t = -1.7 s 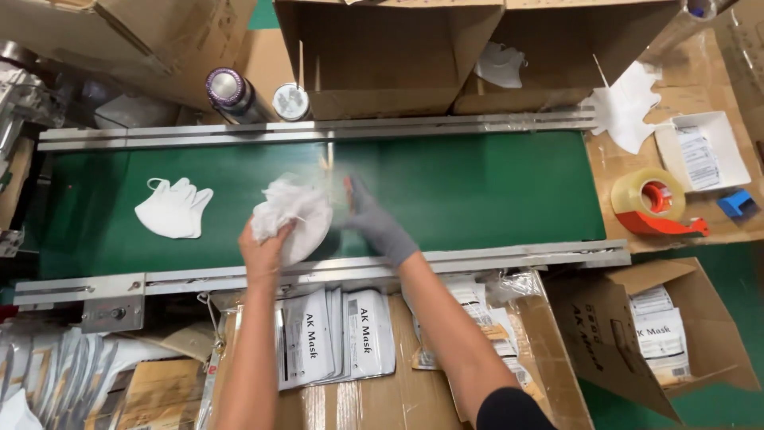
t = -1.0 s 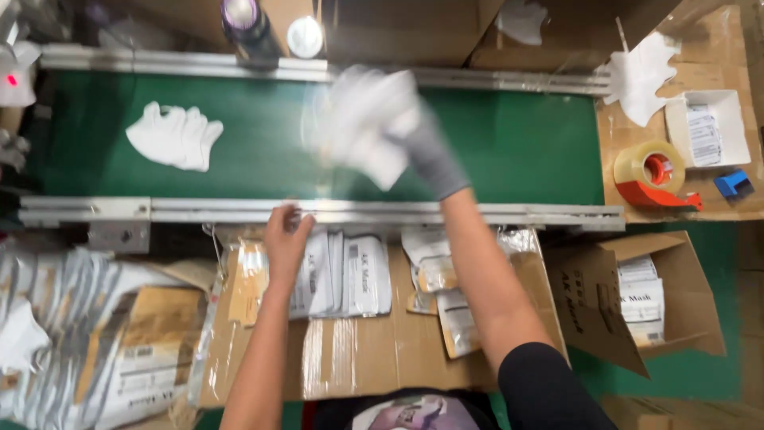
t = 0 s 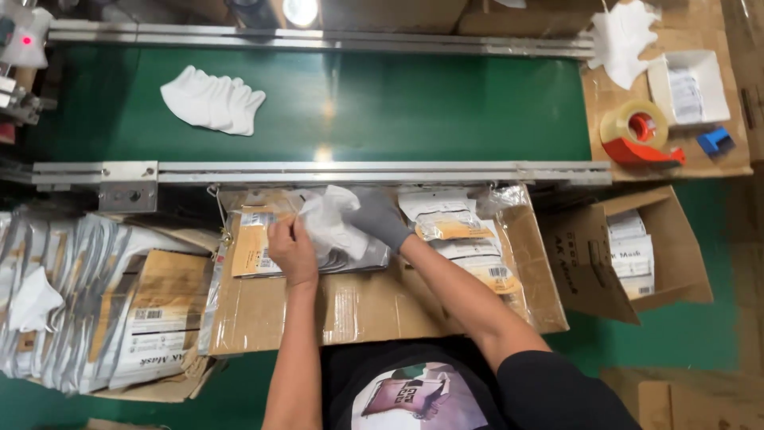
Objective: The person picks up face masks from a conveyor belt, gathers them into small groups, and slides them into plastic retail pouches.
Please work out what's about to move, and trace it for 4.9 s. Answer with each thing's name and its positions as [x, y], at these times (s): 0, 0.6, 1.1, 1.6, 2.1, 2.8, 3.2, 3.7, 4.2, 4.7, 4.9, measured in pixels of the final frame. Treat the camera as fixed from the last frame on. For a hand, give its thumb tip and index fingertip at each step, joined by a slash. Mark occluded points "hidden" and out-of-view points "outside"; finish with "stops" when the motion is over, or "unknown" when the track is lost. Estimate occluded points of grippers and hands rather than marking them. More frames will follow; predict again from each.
AK Mask retail pouch: [269, 242] [303, 164] [334, 227] [349, 247] [355, 263] [494, 232] [447, 248] [433, 240] stops
bunch of white face masks: [212, 102] [212, 102] [212, 102] [212, 102] [212, 102] [212, 102] [212, 102] [212, 102] [325, 42] [344, 56] [286, 47]
left hand: [305, 221]/[301, 218] [322, 193]/[328, 180] [332, 207]/[328, 199] [331, 195]/[328, 196] [345, 218]/[342, 218] [387, 214]/[386, 212] [362, 199]/[362, 190] [245, 97]/[223, 88] [273, 88]/[272, 95] [181, 108]/[177, 109] [308, 116]/[308, 107]
right hand: [344, 215]/[348, 205] [343, 192]/[340, 173] [354, 234]/[351, 220] [341, 224]/[333, 209] [352, 223]/[343, 221] [524, 222]/[518, 197] [471, 222]/[494, 207] [325, 84]/[351, 97] [337, 86]/[336, 76] [364, 88]/[366, 79] [312, 80]/[310, 69]

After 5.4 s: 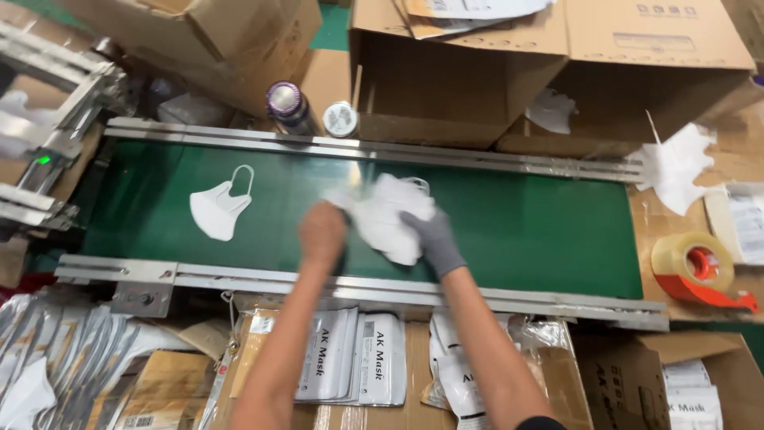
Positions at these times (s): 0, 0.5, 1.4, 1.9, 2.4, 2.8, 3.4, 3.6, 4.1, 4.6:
bunch of white face masks: [392, 216] [409, 246] [456, 265] [457, 263] [449, 228] [375, 236] [363, 258] [364, 270] [368, 313] [320, 356]
AK Mask retail pouch: [303, 355] [303, 355] [303, 355] [303, 355] [303, 355] [303, 355] [303, 355] [303, 355] [278, 357] [266, 371]
left hand: [336, 215]/[335, 218] [373, 252]/[348, 229] [391, 295]/[350, 256] [391, 289]/[351, 253] [321, 195]/[318, 199] [367, 271]/[352, 221] [361, 287]/[348, 229] [358, 292]/[338, 253] [327, 348]/[325, 340] [324, 353]/[320, 350]
right hand: [402, 217]/[405, 204] [410, 256]/[413, 234] [452, 265]/[461, 246] [455, 264]/[463, 247] [441, 232]/[446, 214] [385, 243]/[398, 199] [375, 269]/[376, 229] [372, 271]/[377, 228] [385, 315]/[389, 285] [346, 341]/[342, 333]

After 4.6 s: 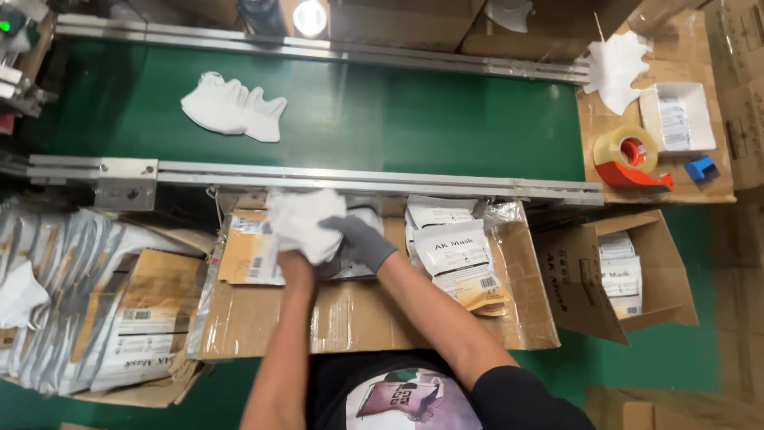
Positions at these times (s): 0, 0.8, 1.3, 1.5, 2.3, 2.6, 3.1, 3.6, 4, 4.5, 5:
bunch of white face masks: [307, 223] [331, 243] hidden hidden hidden hidden hidden hidden hidden hidden hidden
AK Mask retail pouch: [257, 251] [297, 179] [295, 199] [312, 189] [353, 238] [331, 239] [334, 234] [459, 227] [436, 233] hidden hidden
stack of filled mask pouches: [454, 253] [454, 253] [454, 253] [454, 253] [454, 253] [454, 253] [454, 253] [458, 249] [442, 260] [462, 263] [630, 286]
left hand: [309, 234]/[305, 234] [307, 193]/[295, 176] [294, 219]/[313, 199] [327, 215]/[334, 205] [333, 204]/[332, 204] [311, 179]/[311, 189] [303, 179]/[301, 184] [468, 275]/[452, 226] [439, 296]/[420, 238] [465, 298]/[466, 260] [407, 214]/[407, 211]
right hand: [329, 214]/[324, 214] [343, 212]/[341, 200] [336, 214]/[325, 203] [342, 201]/[338, 186] [349, 220]/[360, 217] [354, 255]/[347, 238] [372, 270]/[366, 262] [482, 221]/[481, 212] [472, 230]/[465, 234] [478, 249]/[468, 240] [676, 314]/[687, 302]

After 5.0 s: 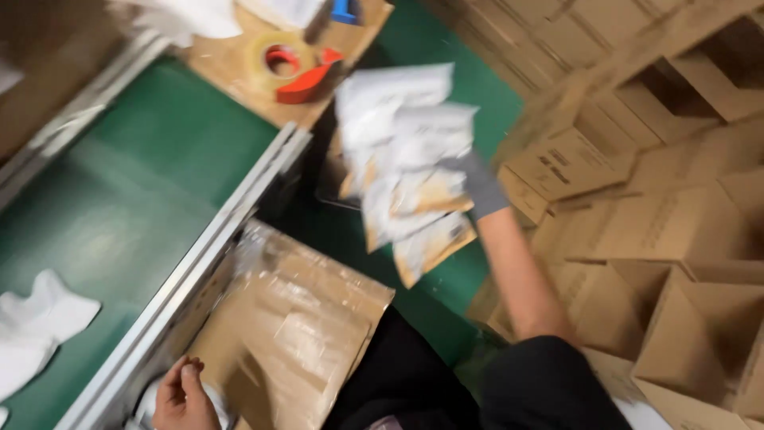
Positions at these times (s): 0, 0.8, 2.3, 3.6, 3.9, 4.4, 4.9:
stack of filled mask pouches: [403, 167] [405, 160] [323, 269] stops
bunch of white face masks: [42, 320] [42, 320] [42, 320] [109, 328] [124, 244] [104, 387] [93, 407]
left hand: [187, 367]/[187, 360] [297, 195]/[297, 194] [197, 382]/[153, 381] [130, 395]/[123, 396] outside outside outside
right hand: [444, 161]/[443, 137] [435, 125]/[414, 108] [191, 280]/[181, 256] [37, 381]/[45, 344] [40, 305]/[18, 268] outside outside/[60, 381]

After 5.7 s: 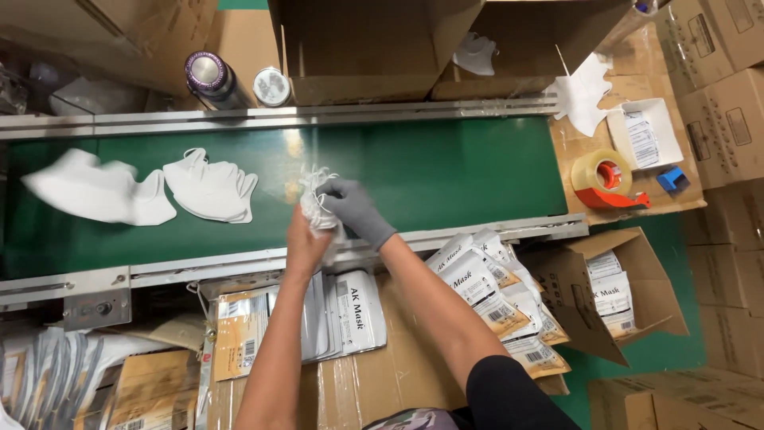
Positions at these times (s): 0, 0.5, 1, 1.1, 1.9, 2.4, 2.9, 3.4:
bunch of white face masks: [319, 201] [294, 203] [303, 232] [307, 230] [343, 220] [348, 290] [363, 297] [366, 269]
left hand: [336, 224]/[314, 195] [300, 207]/[287, 195] [304, 251]/[264, 192] [309, 246]/[277, 201] [340, 215]/[328, 202] [324, 277]/[318, 260] [357, 299]/[332, 268] [315, 303]/[314, 304]
right hand: [323, 200]/[317, 195] [339, 201]/[358, 159] [325, 233]/[306, 205] [324, 236]/[307, 206] [359, 226]/[358, 183] [454, 209]/[450, 203] [371, 287]/[374, 252] [379, 265]/[378, 244]

